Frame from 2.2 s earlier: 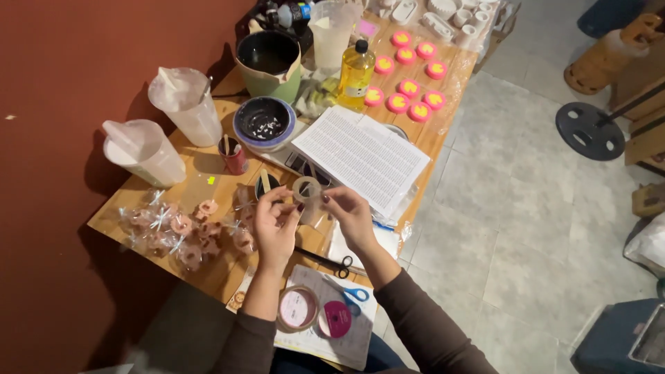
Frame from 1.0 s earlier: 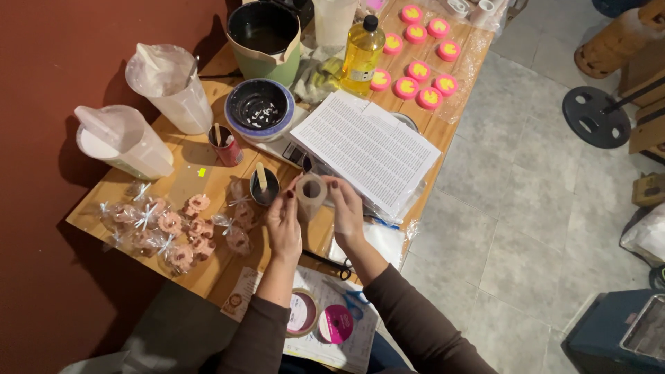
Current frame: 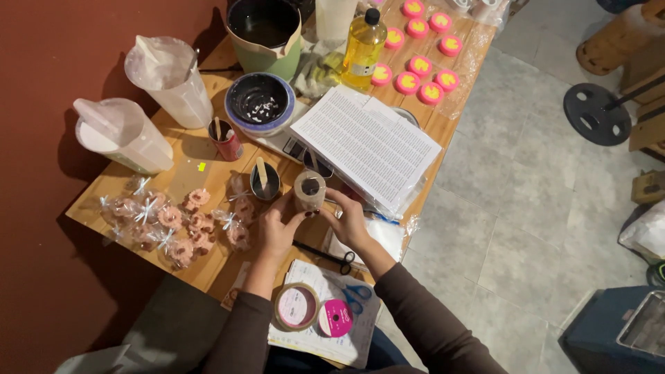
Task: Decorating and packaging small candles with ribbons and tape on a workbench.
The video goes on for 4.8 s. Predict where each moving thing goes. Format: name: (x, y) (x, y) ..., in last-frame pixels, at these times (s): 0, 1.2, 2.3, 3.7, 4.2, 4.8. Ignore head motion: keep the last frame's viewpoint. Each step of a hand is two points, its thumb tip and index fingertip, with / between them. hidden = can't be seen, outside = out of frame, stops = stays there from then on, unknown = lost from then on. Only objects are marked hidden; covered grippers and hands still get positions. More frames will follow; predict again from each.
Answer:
cylindrical candle in clear cellophane: (310, 191) (317, 239) (317, 250) (307, 236) (307, 235) (305, 248)
left hand: (303, 210)/(293, 187) (310, 240)/(311, 229) (300, 232)/(306, 223) (300, 212)/(299, 203) (299, 210)/(300, 203) (281, 233)/(285, 219)
right hand: (317, 209)/(321, 187) (322, 223)/(327, 228) (323, 234)/(325, 231) (313, 209)/(313, 205) (311, 202)/(312, 201) (325, 244)/(325, 234)

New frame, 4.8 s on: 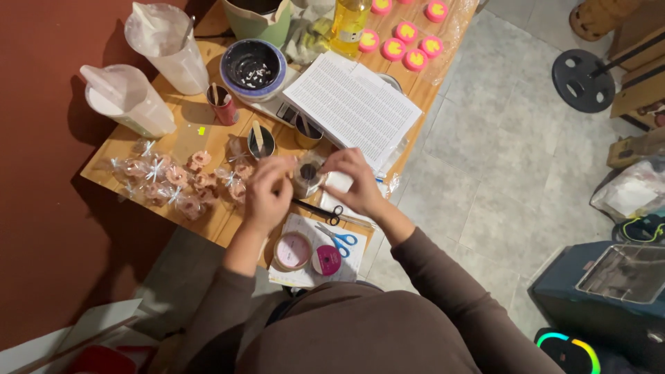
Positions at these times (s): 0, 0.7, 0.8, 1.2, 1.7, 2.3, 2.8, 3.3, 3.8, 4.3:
clear tape roll with pink core: (293, 250) (293, 250) (293, 250) (293, 250) (293, 250) (289, 245) (279, 232) (315, 260) (317, 279) (323, 287)
left hand: (287, 168)/(289, 155) (307, 181)/(307, 178) (304, 183)/(304, 178) (313, 196)/(294, 155) (308, 192)/(301, 170) (277, 262)/(277, 254) (279, 254)/(280, 247) (290, 282)/(297, 264) (295, 292)/(296, 265) (303, 304)/(306, 276)
right hand: (325, 179)/(324, 170) (320, 184)/(319, 179) (321, 185)/(318, 180) (317, 196)/(325, 150) (306, 194)/(308, 161) (360, 267)/(358, 259) (359, 267)/(359, 260) (348, 282)/(343, 241) (350, 281)/(352, 259) (341, 290)/(342, 255)

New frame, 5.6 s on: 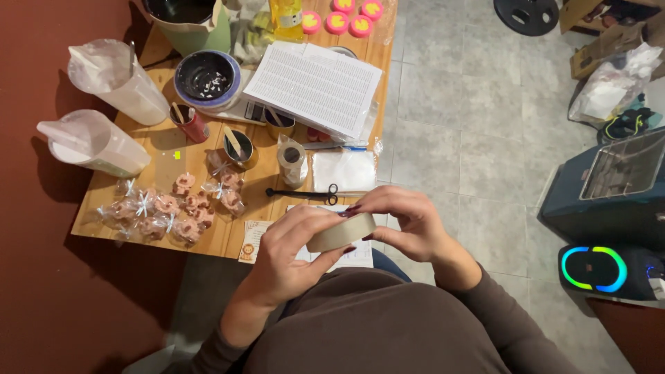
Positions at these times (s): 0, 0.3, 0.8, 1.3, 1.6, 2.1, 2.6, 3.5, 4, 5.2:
clear tape roll with pink core: (341, 232) (357, 215) (345, 226) (343, 226) (355, 220) (359, 230) (337, 217) (349, 218) (351, 213) (356, 208)
left hand: (345, 247)/(339, 218) (333, 247)/(320, 207) (332, 252)/(324, 225) (342, 255)/(310, 208) (329, 253)/(322, 221) (355, 266)/(340, 224) (337, 258)/(336, 217) (341, 243)/(331, 214) (354, 236)/(346, 205) (350, 230)/(342, 194)
right hand: (367, 235)/(360, 214) (382, 223)/(379, 201) (354, 219)/(345, 201) (367, 219)/(360, 201) (369, 214)/(365, 196) (360, 222)/(353, 212) (376, 227)/(374, 185) (365, 214)/(357, 191) (372, 215)/(369, 197) (382, 217)/(380, 197)

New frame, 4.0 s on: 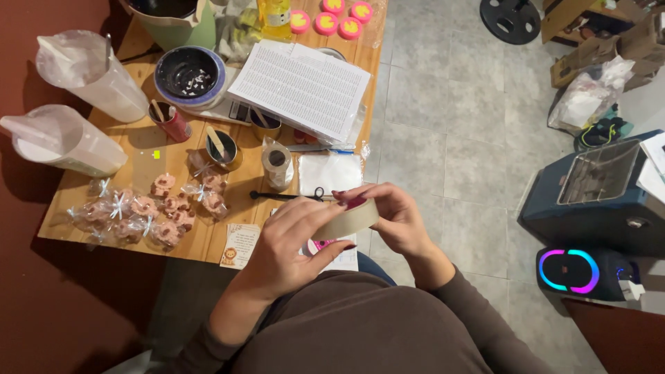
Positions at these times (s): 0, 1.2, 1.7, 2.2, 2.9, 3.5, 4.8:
clear tape roll with pink core: (344, 218) (349, 213) (351, 218) (349, 223) (344, 221) (323, 200) (331, 217)
left hand: (347, 243)/(339, 211) (342, 236)/(335, 199) (327, 236)/(328, 207) (350, 240)/(344, 210) (343, 244)/(339, 226) (352, 232)/(338, 229) (354, 255)/(359, 241)
right hand: (365, 220)/(362, 202) (375, 221)/(373, 201) (378, 223)/(375, 201) (357, 229)/(353, 207) (363, 218)/(353, 199) (346, 226)/(347, 202) (348, 300)/(372, 212)

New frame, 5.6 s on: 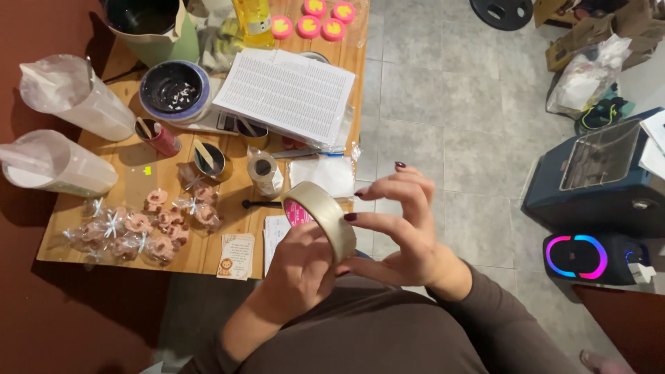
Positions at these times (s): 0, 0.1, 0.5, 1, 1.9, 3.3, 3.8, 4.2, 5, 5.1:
clear tape roll with pink core: (319, 220) (319, 222) (321, 221) (325, 232) (319, 230) (320, 255) (288, 222) (292, 246) stops
left hand: (344, 263)/(343, 244) (346, 263)/(344, 246) (339, 261)/(344, 245) (356, 266)/(350, 246) (352, 264)/(340, 252) (325, 277)/(315, 270) (321, 252)/(243, 193) (318, 269)/(254, 206) (323, 268)/(261, 204) (324, 266)/(262, 203)
right hand: (335, 264)/(357, 215) (337, 266)/(352, 213) (337, 268)/(355, 227) (342, 277)/(361, 243) (351, 256)/(356, 222) (357, 253)/(345, 226) (322, 245)/(330, 223) (337, 255)/(358, 241) (332, 254)/(361, 253) (333, 254)/(359, 250)

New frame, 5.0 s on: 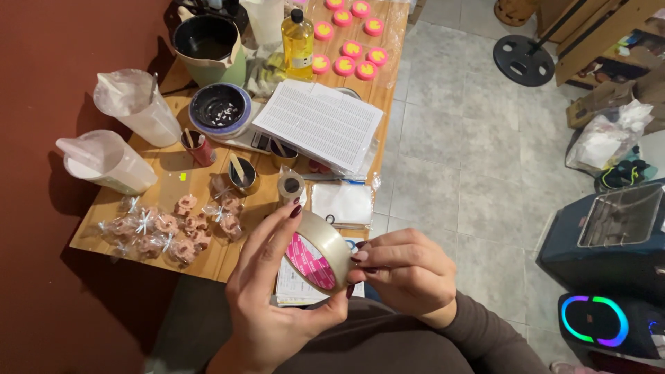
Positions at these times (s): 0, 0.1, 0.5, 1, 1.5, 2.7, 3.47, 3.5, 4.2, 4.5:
clear tape roll with pink core: (317, 251) (318, 252) (316, 254) (322, 273) (327, 233) (237, 293) (201, 326) (201, 325) (223, 302) (229, 298)
left hand: (340, 280)/(295, 211) (341, 279)/(296, 210) (338, 283)/(296, 211) (305, 289)/(313, 229) (358, 269)/(304, 208) (268, 308)/(196, 269) (241, 334)/(145, 311) (243, 334)/(146, 311) (259, 320)/(178, 283) (260, 315)/(179, 278)
right hand: (349, 268)/(377, 270) (350, 269)/(375, 267) (344, 270)/(372, 270) (353, 274)/(342, 241) (344, 266)/(363, 237) (277, 289)/(298, 276) (247, 317)/(278, 305) (247, 316)/(279, 306) (267, 299)/(293, 293) (268, 296)/(296, 290)

